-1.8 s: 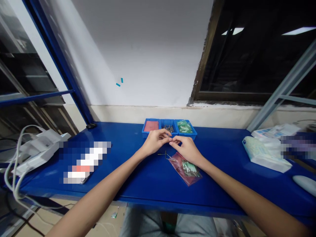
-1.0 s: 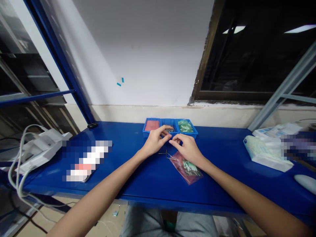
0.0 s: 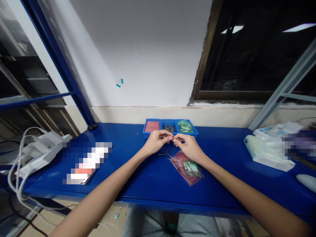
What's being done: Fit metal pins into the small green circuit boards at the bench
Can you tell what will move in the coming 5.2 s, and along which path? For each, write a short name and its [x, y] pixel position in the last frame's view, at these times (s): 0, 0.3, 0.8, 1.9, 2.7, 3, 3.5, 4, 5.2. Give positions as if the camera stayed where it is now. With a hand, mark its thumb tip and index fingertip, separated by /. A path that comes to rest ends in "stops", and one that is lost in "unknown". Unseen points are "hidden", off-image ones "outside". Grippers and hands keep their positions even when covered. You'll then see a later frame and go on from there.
small green circuit boards: [191, 167] [191, 167] [191, 167] [191, 167] [191, 167] [191, 160] [179, 143] [175, 137] [177, 135]
left hand: [172, 138]/[174, 137] [171, 138]/[172, 138] [173, 137]/[171, 136] [162, 156]/[164, 155] [171, 143]/[169, 147] [172, 145]/[169, 148] [173, 142]/[176, 137] [171, 135]/[171, 137] [174, 142]/[178, 133]
right hand: [174, 139]/[172, 142] [174, 138]/[173, 140] [174, 139]/[172, 141] [172, 149]/[170, 152] [187, 171]/[190, 161] [187, 161]/[189, 153] [175, 137]/[176, 139] [175, 138]/[174, 134] [176, 135]/[176, 132]

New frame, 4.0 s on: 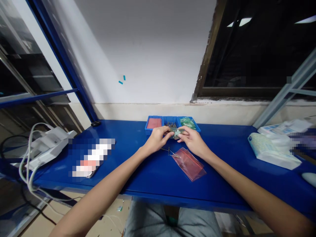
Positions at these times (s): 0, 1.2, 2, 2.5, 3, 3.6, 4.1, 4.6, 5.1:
small green circuit boards: [177, 134] [179, 132] [176, 130] [174, 131] [174, 136] [181, 125] [188, 123] [189, 124] hidden
left hand: [173, 132]/[173, 133] [176, 138]/[180, 130] [178, 137]/[177, 127] [171, 132]/[177, 130] [170, 131]/[177, 129] [177, 127]/[179, 120] [184, 122]/[187, 122] [185, 122]/[187, 121] [171, 136]/[174, 135]
right hand: [177, 135]/[176, 130] [179, 131]/[178, 128] [177, 133]/[178, 136] [177, 133]/[177, 134] [177, 134]/[177, 128] [184, 125]/[187, 123] [191, 123]/[190, 121] [192, 122]/[190, 121] [179, 135]/[176, 137]

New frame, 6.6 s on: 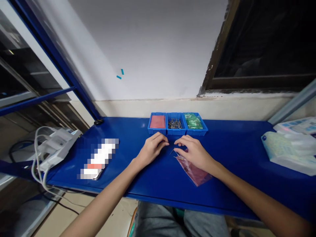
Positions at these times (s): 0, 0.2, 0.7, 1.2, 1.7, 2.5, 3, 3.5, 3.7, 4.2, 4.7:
dark metal pin: [170, 141] [171, 143] [175, 147] [177, 139] [178, 139] [179, 139] [178, 140] [177, 140] [177, 140] [177, 139] [178, 135]
left hand: [168, 143]/[168, 143] [171, 144]/[170, 144] [176, 147]/[173, 148] [177, 139]/[180, 133] [177, 139]/[180, 138] [177, 140]/[179, 140] [178, 141]/[179, 142] [177, 142]/[180, 140] [177, 140]/[180, 138] stops
right hand: [175, 149]/[174, 146] [176, 146]/[173, 143] [176, 147]/[174, 149] [180, 139]/[179, 139] [178, 141]/[176, 141] [180, 139]/[180, 140] [180, 141]/[177, 140] [180, 140]/[178, 142] [179, 141]/[177, 143] [179, 142]/[178, 145] [182, 138]/[178, 137]

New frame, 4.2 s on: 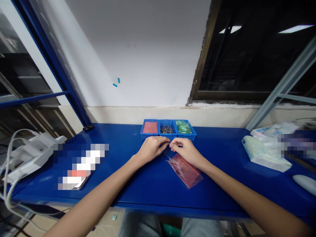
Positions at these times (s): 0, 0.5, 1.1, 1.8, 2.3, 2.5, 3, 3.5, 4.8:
dark metal pin: [165, 153] [165, 153] [165, 153] [165, 151] [165, 150] [166, 145] [170, 143] stops
left hand: [168, 144]/[171, 143] [168, 141]/[171, 140] [166, 138]/[166, 132] [162, 152]/[164, 152] [163, 148]/[165, 149] [166, 145]/[168, 143] [168, 144]/[170, 142] stops
right hand: [171, 145]/[170, 148] [173, 141]/[170, 141] [173, 133]/[172, 135] [171, 147]/[171, 150] [170, 148]/[170, 151] [169, 149]/[170, 152] [173, 145]/[171, 150] [170, 146]/[171, 151] [172, 143]/[173, 150]

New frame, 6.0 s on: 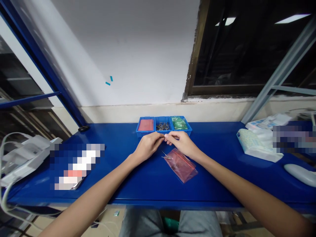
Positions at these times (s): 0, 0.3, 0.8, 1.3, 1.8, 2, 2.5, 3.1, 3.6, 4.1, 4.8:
silver metal pin: [164, 153] [164, 153] [164, 153] [164, 153] [164, 153] [164, 153] [164, 153] [165, 154] [163, 150] [164, 143] [164, 141]
left hand: [163, 139]/[166, 140] [163, 137]/[166, 136] [163, 138]/[166, 137] [164, 137]/[164, 136] [157, 136]/[162, 133] [159, 139]/[161, 139] [161, 145]/[163, 145] [164, 153]/[168, 155] [160, 146]/[162, 148] [164, 144]/[165, 143] [165, 143]/[166, 140]
right hand: [165, 137]/[166, 143] [167, 138]/[165, 138] [168, 137]/[165, 139] [167, 138]/[165, 139] [167, 128]/[167, 129] [168, 141]/[169, 144] [170, 141]/[169, 144] [173, 138]/[171, 140] [167, 146]/[168, 150] [168, 142]/[168, 146] [166, 140]/[166, 146]

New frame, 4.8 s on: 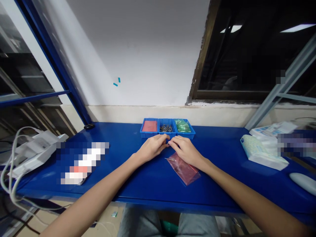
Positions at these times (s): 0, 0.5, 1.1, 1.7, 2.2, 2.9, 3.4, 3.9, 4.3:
silver metal pin: [169, 159] [169, 159] [169, 159] [169, 159] [169, 159] [169, 159] [168, 159] [167, 152] [169, 143]
left hand: [168, 145]/[170, 142] [168, 140]/[169, 141] [167, 140]/[170, 138] [167, 140]/[171, 139] [168, 138]/[169, 136] [164, 140]/[168, 138] [164, 143]/[166, 142] [164, 143]/[167, 142] [167, 147]/[167, 146]
right hand: [170, 142]/[170, 147] [169, 143]/[167, 146] [172, 138]/[171, 142] [170, 141]/[168, 144] [168, 143]/[167, 145] [172, 137]/[171, 140] [168, 159]/[171, 158] [169, 152]/[169, 156] [174, 143]/[169, 144]

